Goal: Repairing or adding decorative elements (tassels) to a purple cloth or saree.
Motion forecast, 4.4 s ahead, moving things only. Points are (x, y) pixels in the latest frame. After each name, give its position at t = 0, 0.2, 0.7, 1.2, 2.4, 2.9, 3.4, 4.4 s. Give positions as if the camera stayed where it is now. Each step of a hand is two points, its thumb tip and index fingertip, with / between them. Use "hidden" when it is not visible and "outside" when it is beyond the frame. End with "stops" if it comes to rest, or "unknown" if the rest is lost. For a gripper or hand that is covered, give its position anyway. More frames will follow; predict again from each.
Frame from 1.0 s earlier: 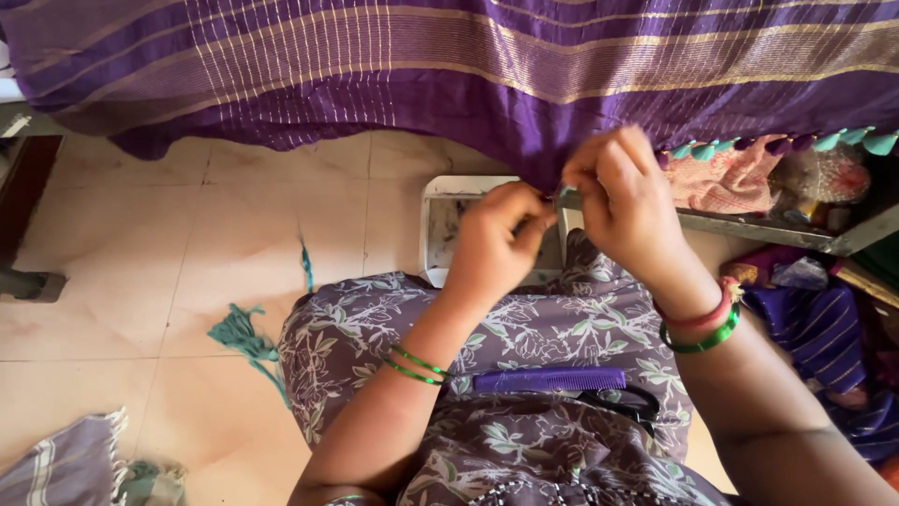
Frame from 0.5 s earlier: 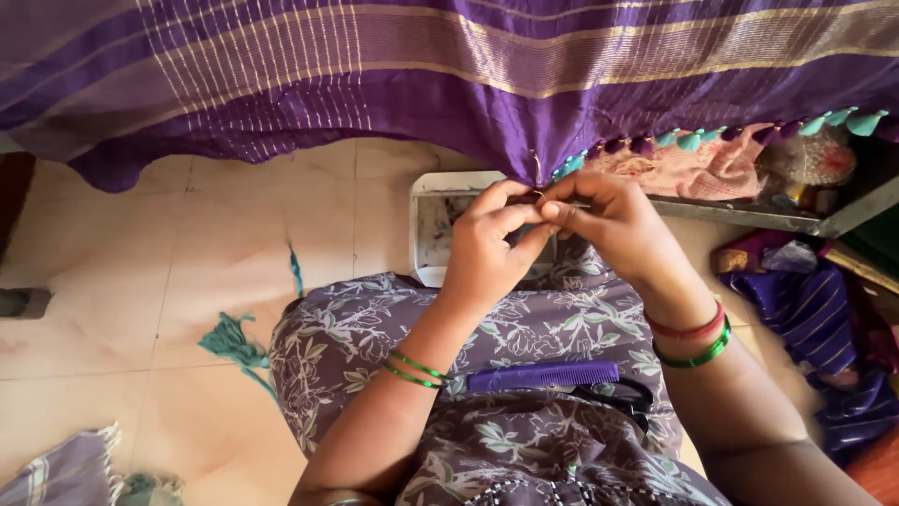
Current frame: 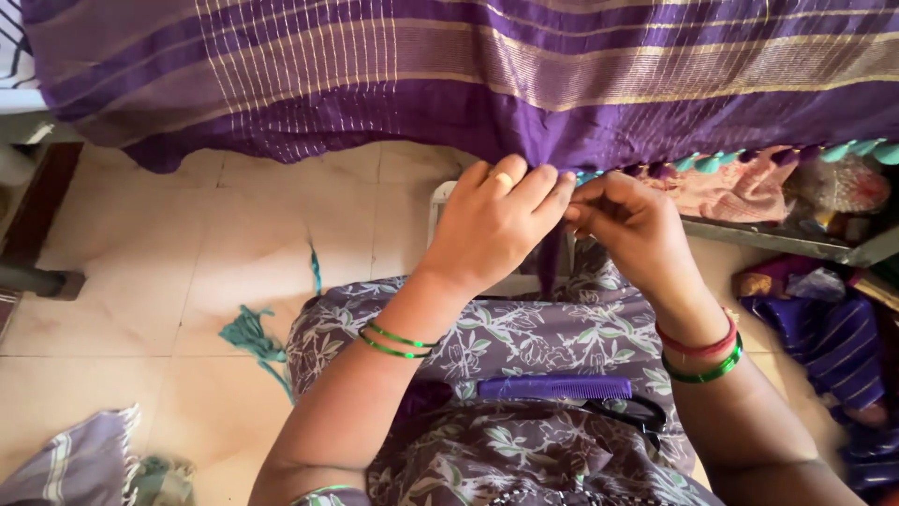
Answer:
purple thread bundle: (548, 256) (545, 251) (527, 235) (527, 235) (532, 236) (545, 234) (559, 232) (530, 235)
thin gold thread: (560, 196) (563, 201) (546, 198) (535, 192) hidden hidden (574, 184) (537, 198)
left hand: (548, 209)/(568, 173) (539, 215)/(549, 185) (522, 205)/(522, 193) (518, 173)/(505, 180) (544, 190)/(544, 192) (555, 196)/(545, 191) (550, 184)/(539, 186) (536, 224)/(533, 223)
right hand: (572, 212)/(571, 203) (570, 209)/(571, 200) (567, 209)/(569, 202) (576, 203)/(552, 201) (559, 194)/(559, 167) (568, 197)/(568, 183) (610, 180)/(612, 184) (598, 378)/(597, 364)

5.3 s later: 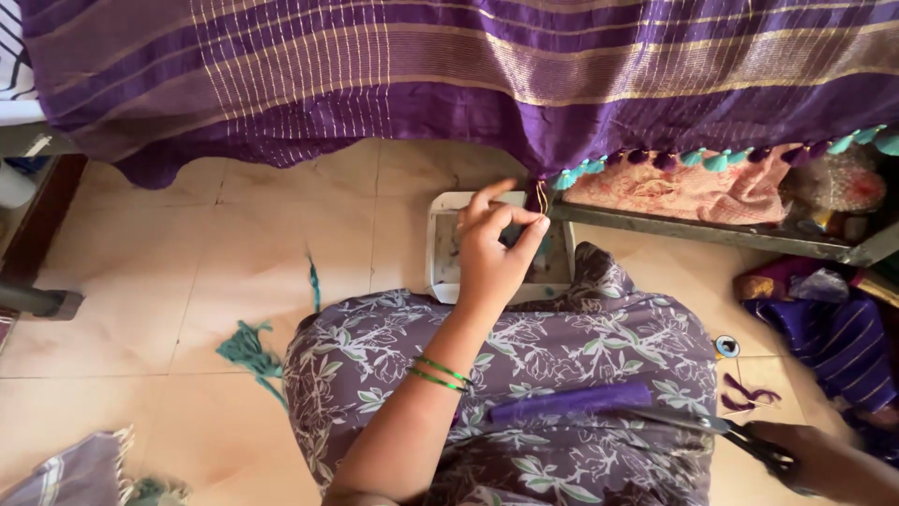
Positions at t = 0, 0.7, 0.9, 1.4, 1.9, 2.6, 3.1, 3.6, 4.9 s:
black-handled scissors: (719, 427) (652, 295) (651, 278) (679, 264) (681, 237) (631, 208) (641, 217) (623, 394) (607, 398)
purple thread bundle: (534, 211) (527, 237) (527, 237) (522, 208) (530, 235) (526, 233) (523, 233) (541, 250) (637, 249)
thin gold thread: (541, 197) (529, 184) (525, 186) hidden hidden hidden hidden hidden hidden
left hand: (541, 219)/(531, 220) (514, 197)/(509, 201) (512, 200)/(506, 203) (530, 161)/(521, 153) (542, 190)/(549, 191) (533, 197)/(545, 197) (527, 199)/(537, 199) (548, 224)/(563, 228) (559, 183)/(554, 190)
right hand: (785, 474)/(754, 444) (673, 352)/(671, 344) (662, 329)/(661, 327) (691, 323)/(702, 304) (693, 303)/(712, 255) (656, 273)/(692, 227) (668, 275)/(688, 246) (644, 384)/(616, 356) (705, 222)/(699, 224)

